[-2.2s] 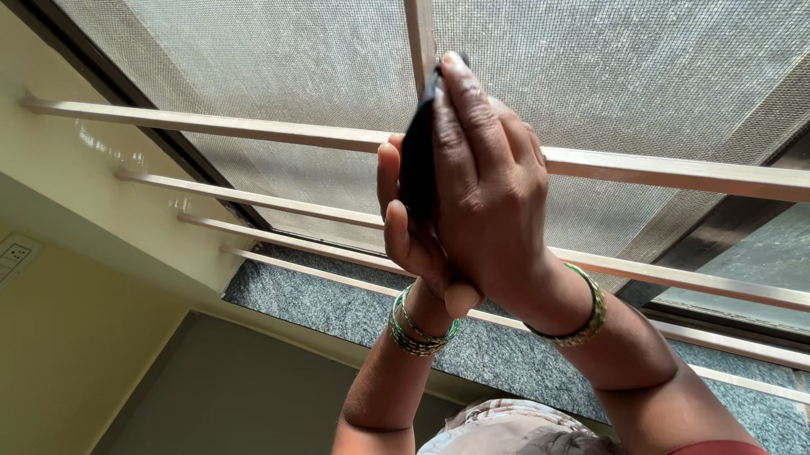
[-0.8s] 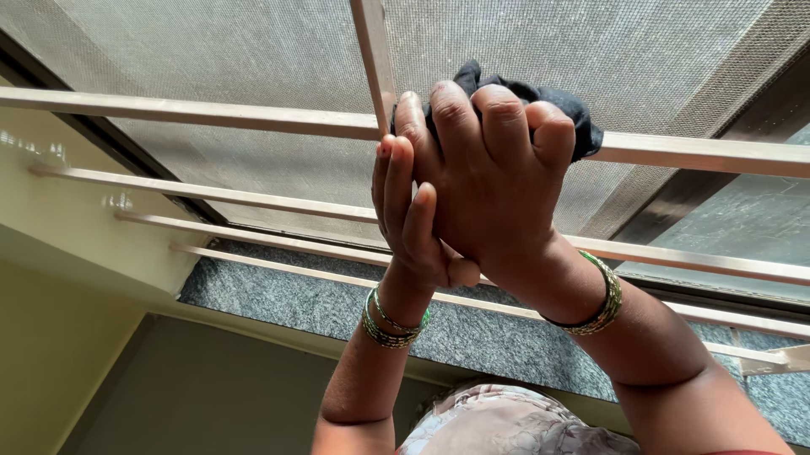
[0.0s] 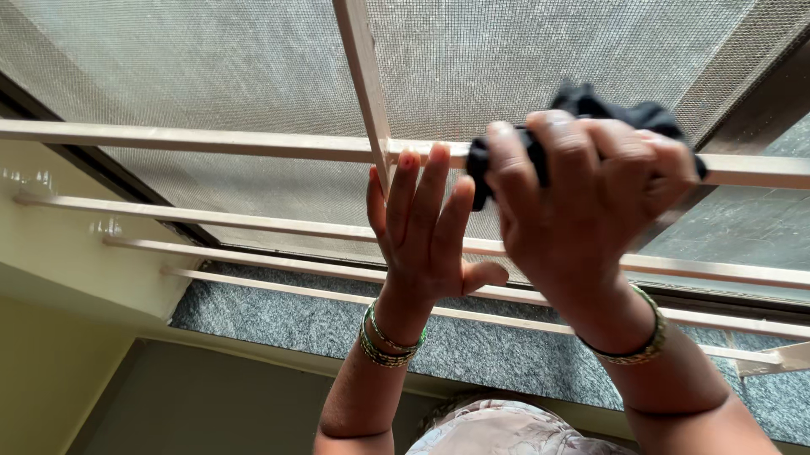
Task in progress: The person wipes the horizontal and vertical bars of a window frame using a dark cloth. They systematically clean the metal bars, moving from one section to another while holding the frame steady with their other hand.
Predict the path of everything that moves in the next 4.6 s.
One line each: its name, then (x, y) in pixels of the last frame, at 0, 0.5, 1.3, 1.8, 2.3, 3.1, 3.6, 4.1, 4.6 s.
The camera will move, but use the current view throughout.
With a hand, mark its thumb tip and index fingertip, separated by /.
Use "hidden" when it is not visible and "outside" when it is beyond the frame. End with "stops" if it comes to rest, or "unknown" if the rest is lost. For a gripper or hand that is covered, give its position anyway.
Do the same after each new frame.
dark cloth: (589, 120) (535, 115) (567, 112) (730, 140) outside (760, 146) (666, 140) outside outside
left hand: (500, 275)/(468, 176) (482, 281)/(458, 202) (498, 280)/(464, 180) (506, 278)/(487, 168) (603, 259)/(576, 156) (564, 230)/(535, 148) (568, 246)/(537, 158) (572, 250)/(538, 170) (729, 284)/(695, 178)
right hand: (516, 161)/(502, 138) (440, 163)/(433, 108) (474, 152)/(467, 114) (594, 168)/(620, 146) (723, 200)/(735, 158) (652, 176)/(667, 158) (549, 196)/(576, 151) outside (748, 176)/(744, 144)

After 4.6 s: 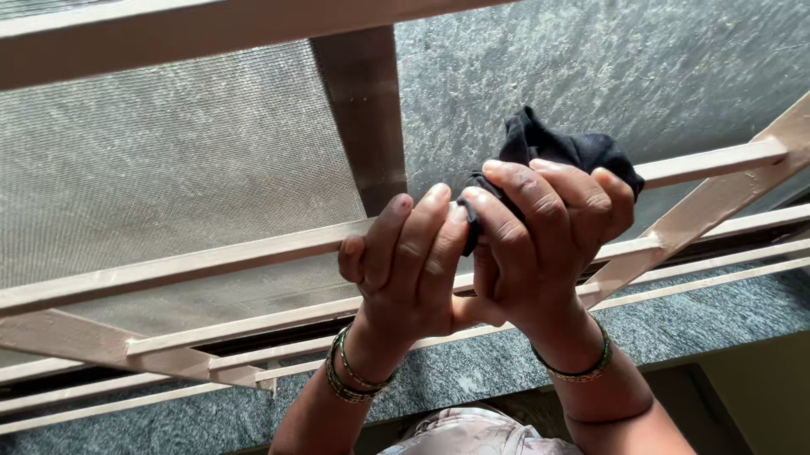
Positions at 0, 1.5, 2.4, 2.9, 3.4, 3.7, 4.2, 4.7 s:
dark cloth: (551, 158) (801, 90) outside outside (726, 241) (711, 233) (729, 185) (724, 227)
left hand: (503, 319)/(460, 217) (642, 253)/(568, 159) (743, 272)/(712, 153) (730, 274)/(718, 159) (743, 317)/(672, 202) (732, 311)/(663, 198) (726, 328)/(678, 227) (727, 308)/(697, 220)
right hand: (482, 221)/(473, 190) (727, 143)/(721, 113) outside outside (692, 263)/(743, 233) (723, 230)/(780, 223) (755, 178)/(807, 174) (723, 222)/(790, 210)

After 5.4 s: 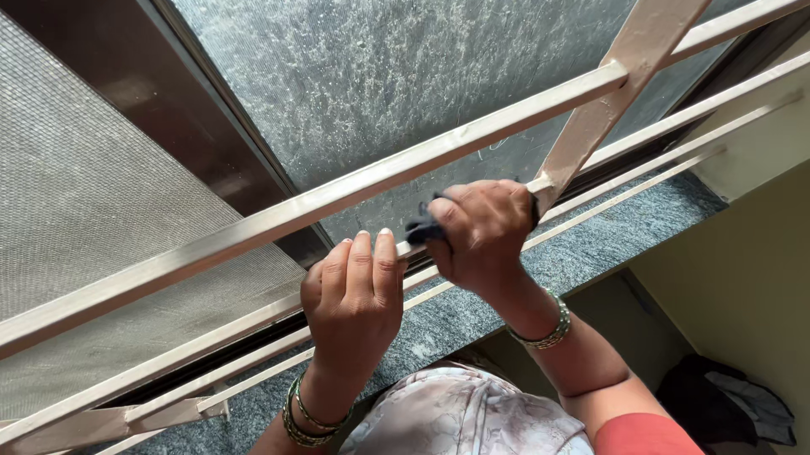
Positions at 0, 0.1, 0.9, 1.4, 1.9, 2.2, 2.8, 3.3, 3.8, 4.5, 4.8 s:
dark cloth: (437, 225) (405, 237) (425, 236) (370, 248) (386, 266) (292, 303) (293, 298) (145, 356) (210, 335) (74, 391) (78, 392)
left hand: (397, 255)/(384, 233) (379, 256)/(368, 234) (369, 274)/(349, 257) (340, 291)/(329, 260) (265, 331)/(240, 304) (262, 328)/(240, 303) (141, 377)/(116, 350) (99, 386)/(78, 363) (60, 403)/(43, 380) (46, 414)/(26, 392) (43, 421)/(17, 397)
right hand: (418, 228)/(434, 206) (384, 265)/(394, 226) (437, 235)/(431, 223) (384, 277)/(374, 271) (398, 266)/(399, 251) (299, 298)/(308, 284) (293, 297)/(314, 282) (143, 357)/(168, 336) (210, 339)/(226, 310) (74, 392)/(104, 371) (95, 412)/(58, 399)

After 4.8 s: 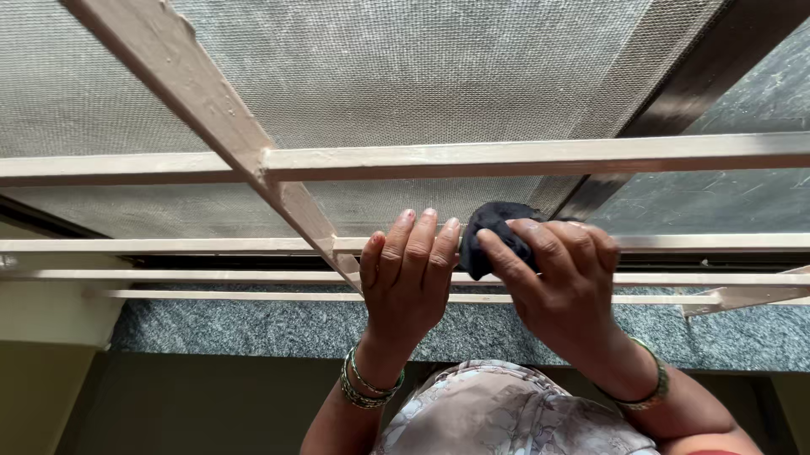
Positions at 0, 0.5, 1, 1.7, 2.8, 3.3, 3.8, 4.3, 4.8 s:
dark cloth: (496, 235) (555, 244) (473, 237) (432, 229) (514, 256) (432, 263) (419, 294) (513, 264) (420, 264)
left hand: (460, 249)/(452, 222) (453, 268)/(452, 236) (449, 267)/(441, 232) (439, 314)/(420, 263) (425, 326)/(384, 282) (419, 334)/(389, 278) (426, 315)/(400, 281) (446, 365)/(402, 300) (457, 352)/(415, 292)
right hand: (500, 257)/(486, 234) (570, 251)/(581, 236) (461, 257)/(464, 229) (433, 241)/(441, 215) (516, 278)/(525, 260) (449, 260)/(443, 231) (419, 302)/(414, 273) (532, 296)/(499, 261) (418, 279)/(418, 270)

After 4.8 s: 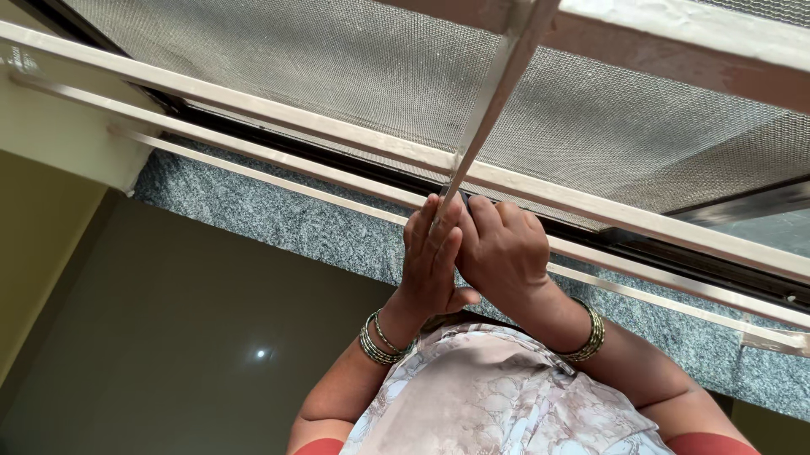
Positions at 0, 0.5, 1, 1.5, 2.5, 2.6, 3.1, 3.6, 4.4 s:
dark cloth: (464, 200) (495, 216) (479, 209) (462, 203) (627, 245) (645, 250) (666, 259) (684, 267) hidden
left hand: (474, 301)/(454, 226) (474, 276)/(457, 213) (479, 276)/(470, 221) (494, 283)/(473, 224) (569, 303)/(566, 206) (567, 300)/(567, 207) (626, 325)/(630, 233) (633, 312)/(617, 229) (665, 322)/(655, 226)
right hand: (457, 215)/(460, 205) (498, 225)/(513, 215) (489, 227)/(477, 203) (470, 212)/(485, 218) (539, 216)/(546, 214) (539, 208)/(547, 203) (591, 242)/(600, 228) (678, 262)/(692, 256) (615, 252)/(633, 232)

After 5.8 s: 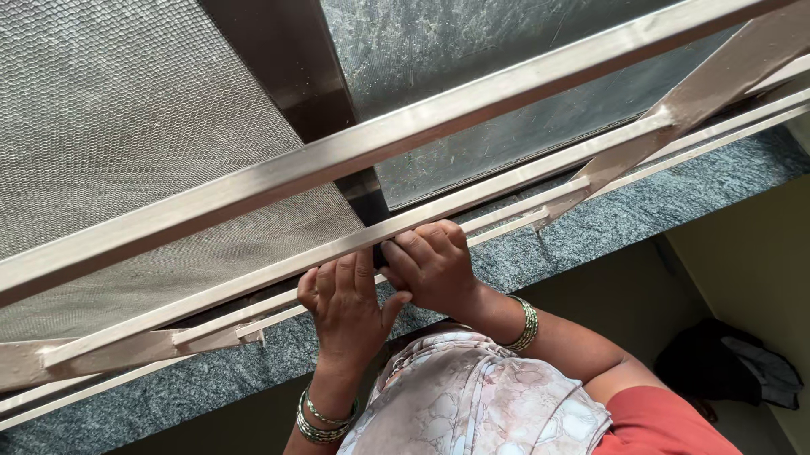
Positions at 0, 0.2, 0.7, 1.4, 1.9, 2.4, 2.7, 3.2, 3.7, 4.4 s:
dark cloth: (381, 255) (424, 235) (503, 190) (452, 233) (522, 193) (565, 174) (548, 225) (606, 223) (581, 182) (589, 137)
left hand: (416, 292)/(363, 240) (460, 284)/(412, 227) (467, 279)/(425, 217) (480, 292)/(430, 215) (523, 269)/(473, 202) (545, 255)/(511, 197) (530, 233)/(540, 214) (559, 226)/(563, 208) (535, 204)/(552, 175) (636, 211)/(600, 136)
right hand: (382, 266)/(387, 242) (419, 241)/(430, 229) (518, 178)/(513, 183) (459, 231)/(460, 218) (520, 203)/(519, 180) (573, 190)/(571, 156) (552, 242)/(560, 213) (640, 215)/(670, 191) (614, 162)/(618, 148) (587, 156)/(604, 138)

